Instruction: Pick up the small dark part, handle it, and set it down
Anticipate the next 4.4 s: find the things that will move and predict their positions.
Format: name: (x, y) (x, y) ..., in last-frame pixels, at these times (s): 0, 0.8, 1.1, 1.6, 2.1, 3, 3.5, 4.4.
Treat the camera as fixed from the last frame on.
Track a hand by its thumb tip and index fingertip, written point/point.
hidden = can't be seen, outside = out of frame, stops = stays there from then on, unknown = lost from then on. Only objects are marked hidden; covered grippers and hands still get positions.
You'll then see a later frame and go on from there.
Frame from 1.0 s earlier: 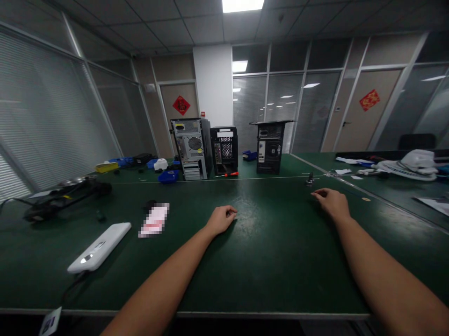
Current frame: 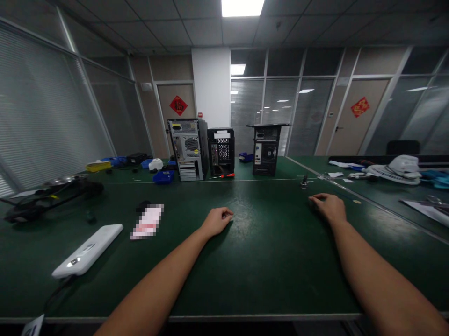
small dark metallic part: (312, 205) (314, 203) (315, 203) (312, 202) (313, 202) (313, 201) (265, 208) (247, 218)
left hand: (232, 217)/(234, 216) (232, 217)/(234, 216) (232, 217)/(234, 216) (232, 217)/(234, 216) (232, 217)/(234, 216) (233, 217)/(235, 216) (240, 216)/(239, 220) (244, 221)/(239, 226)

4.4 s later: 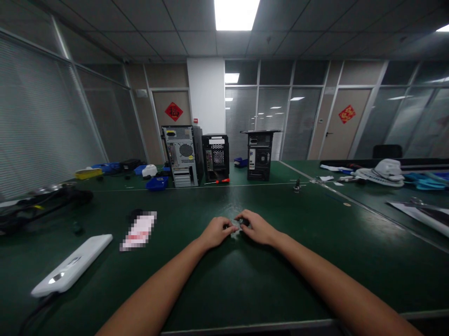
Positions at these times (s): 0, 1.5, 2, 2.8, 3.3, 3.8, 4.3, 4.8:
small dark metallic part: (241, 224) (298, 206) (299, 205) (298, 204) (299, 205) (300, 206) (298, 204) (237, 227)
left hand: (238, 227)/(233, 233) (229, 222)/(228, 226) (229, 223)/(228, 225) (227, 224)/(228, 225) (227, 224)/(227, 225) (227, 224)/(228, 226) (228, 224)/(228, 226) (237, 224)/(234, 231)
right hand: (241, 225)/(235, 220) (298, 204)/(299, 204) (298, 203)/(298, 201) (298, 201)/(297, 198) (298, 201)/(298, 201) (300, 200)/(301, 201) (296, 203)/(296, 197) (240, 230)/(230, 217)

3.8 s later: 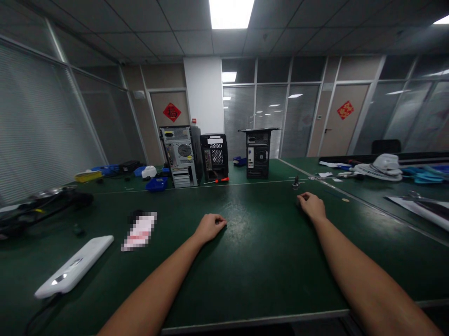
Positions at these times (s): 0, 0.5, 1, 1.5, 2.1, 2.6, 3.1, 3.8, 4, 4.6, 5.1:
small dark metallic part: (299, 203) (297, 200) (236, 225) (241, 218) (240, 224) (243, 226) (278, 204) (305, 200) (305, 200) (302, 199) (299, 200)
left hand: (226, 222)/(227, 224) (227, 222)/(227, 224) (236, 222)/(234, 229) (233, 218)/(231, 226) (238, 232)/(232, 234) (239, 235)/(231, 235) (235, 227)/(228, 231) stops
right hand: (299, 197)/(300, 198) (295, 200)/(295, 194) (239, 228)/(229, 215) (241, 220)/(234, 211) (238, 232)/(232, 226) (240, 236)/(236, 231) (279, 208)/(275, 205) (305, 203)/(303, 199) (307, 203)/(303, 200) (302, 197)/(300, 194) (303, 197)/(301, 194)

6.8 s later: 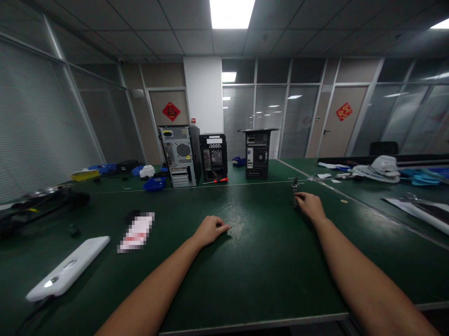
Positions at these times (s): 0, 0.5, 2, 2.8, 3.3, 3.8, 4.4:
small dark metallic part: (296, 203) (295, 202) (293, 204) (255, 211) (236, 224) (237, 222) (245, 217)
right hand: (297, 197)/(295, 195) (297, 197)/(295, 195) (292, 199)/(296, 200) (254, 212)/(248, 205) (238, 231)/(227, 216) (241, 224)/(231, 218) (241, 220)/(242, 218)

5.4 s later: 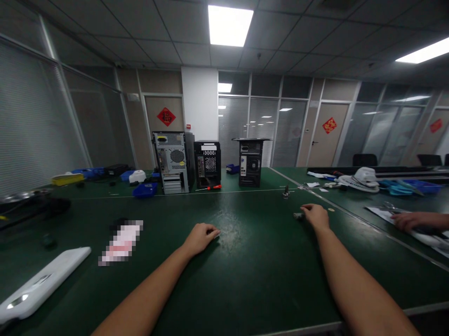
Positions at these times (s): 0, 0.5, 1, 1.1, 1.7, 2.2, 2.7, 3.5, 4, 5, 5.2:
small dark metallic part: (299, 216) (296, 218) (302, 212) (303, 212) (301, 213) (301, 213) (298, 212) (231, 233) (237, 222) (247, 220) (271, 212)
right hand: (302, 208)/(303, 209) (296, 213)/(301, 215) (301, 208)/(300, 207) (301, 208)/(301, 206) (302, 208)/(301, 205) (300, 207)/(300, 207) (294, 213)/(297, 209) (229, 240)/(221, 226) (232, 227)/(229, 217) (243, 224)/(240, 221) (269, 213)/(268, 212)

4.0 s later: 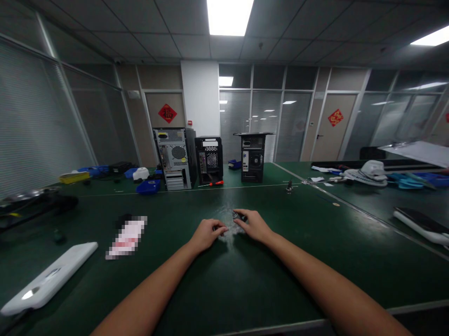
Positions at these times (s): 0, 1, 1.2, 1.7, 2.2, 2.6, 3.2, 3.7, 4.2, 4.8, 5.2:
small dark metallic part: (239, 217) (249, 216) (274, 207) (301, 206) stops
right hand: (234, 222)/(231, 212) (244, 219)/(242, 216) (271, 208)/(270, 207) (300, 205)/(300, 205) (301, 202)/(302, 202) (304, 201)/(303, 197) (304, 199)/(304, 196) (301, 201)/(300, 199) (301, 202)/(303, 202) stops

